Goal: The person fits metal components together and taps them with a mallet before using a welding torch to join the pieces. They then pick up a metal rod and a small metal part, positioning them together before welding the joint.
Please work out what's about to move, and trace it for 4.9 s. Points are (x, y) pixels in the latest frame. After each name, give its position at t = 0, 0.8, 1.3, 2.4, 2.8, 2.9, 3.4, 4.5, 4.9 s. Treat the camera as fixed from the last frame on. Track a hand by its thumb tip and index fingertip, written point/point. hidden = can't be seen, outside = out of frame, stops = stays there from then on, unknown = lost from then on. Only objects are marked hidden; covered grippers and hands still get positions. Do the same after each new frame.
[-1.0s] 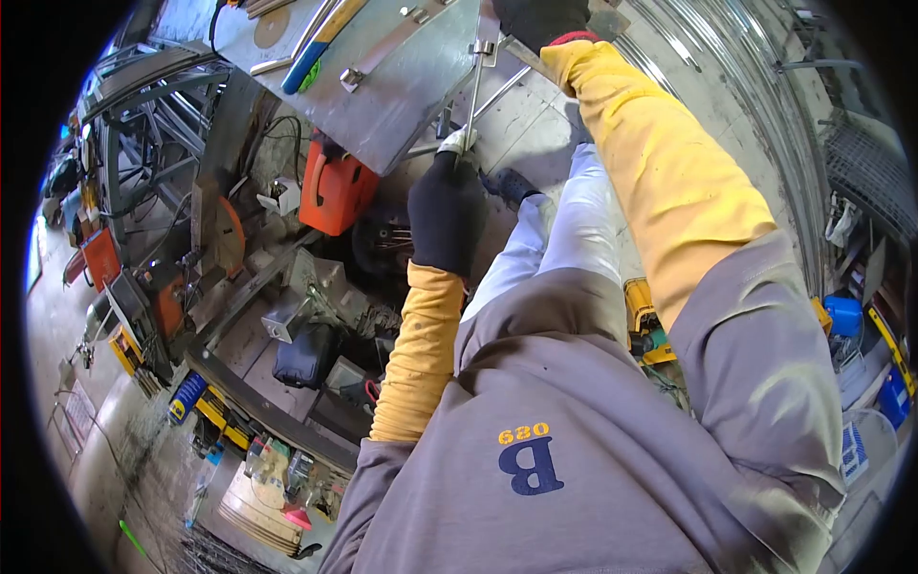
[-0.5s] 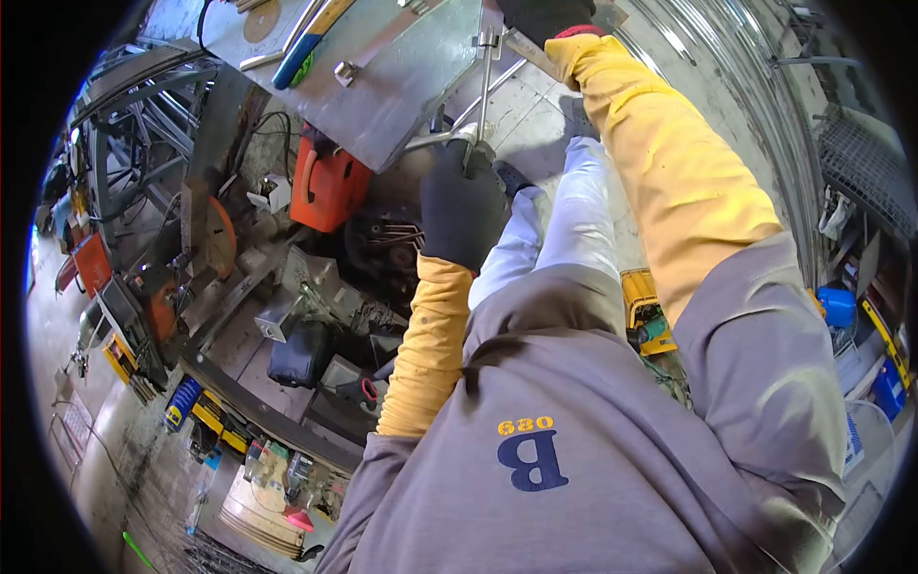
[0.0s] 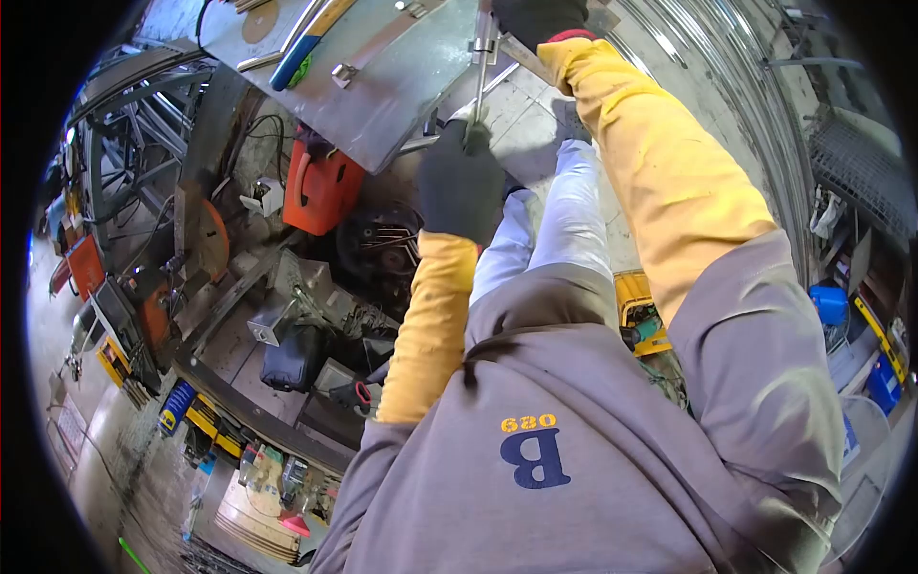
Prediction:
thin metal hand file: (480, 79) (474, 91) (485, 68) (471, 101) (476, 81) (473, 102) (480, 78) (476, 83) (472, 109)
left hand: (478, 130)/(473, 120) (472, 144)/(472, 142) (479, 131)/(480, 131) (463, 172)/(463, 169) (472, 144)/(473, 143) (471, 157)/(470, 158) (475, 133)/(474, 133) (471, 143)/(470, 143) (466, 174)/(466, 163)

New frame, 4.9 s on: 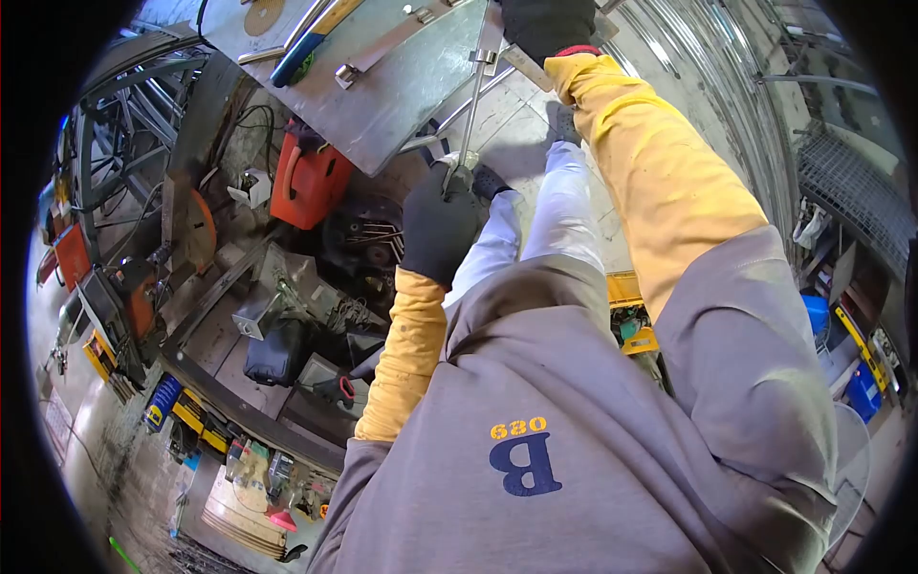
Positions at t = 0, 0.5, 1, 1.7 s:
thin metal hand file: (470, 118) (413, 191) (443, 138) (469, 104)
flat metal bracket with ring end: (486, 49) (485, 42) (487, 19) (496, 13)
left hand: (461, 181)/(462, 170) (412, 248)/(421, 231) (431, 192)/(436, 176) (454, 156)/(460, 136)

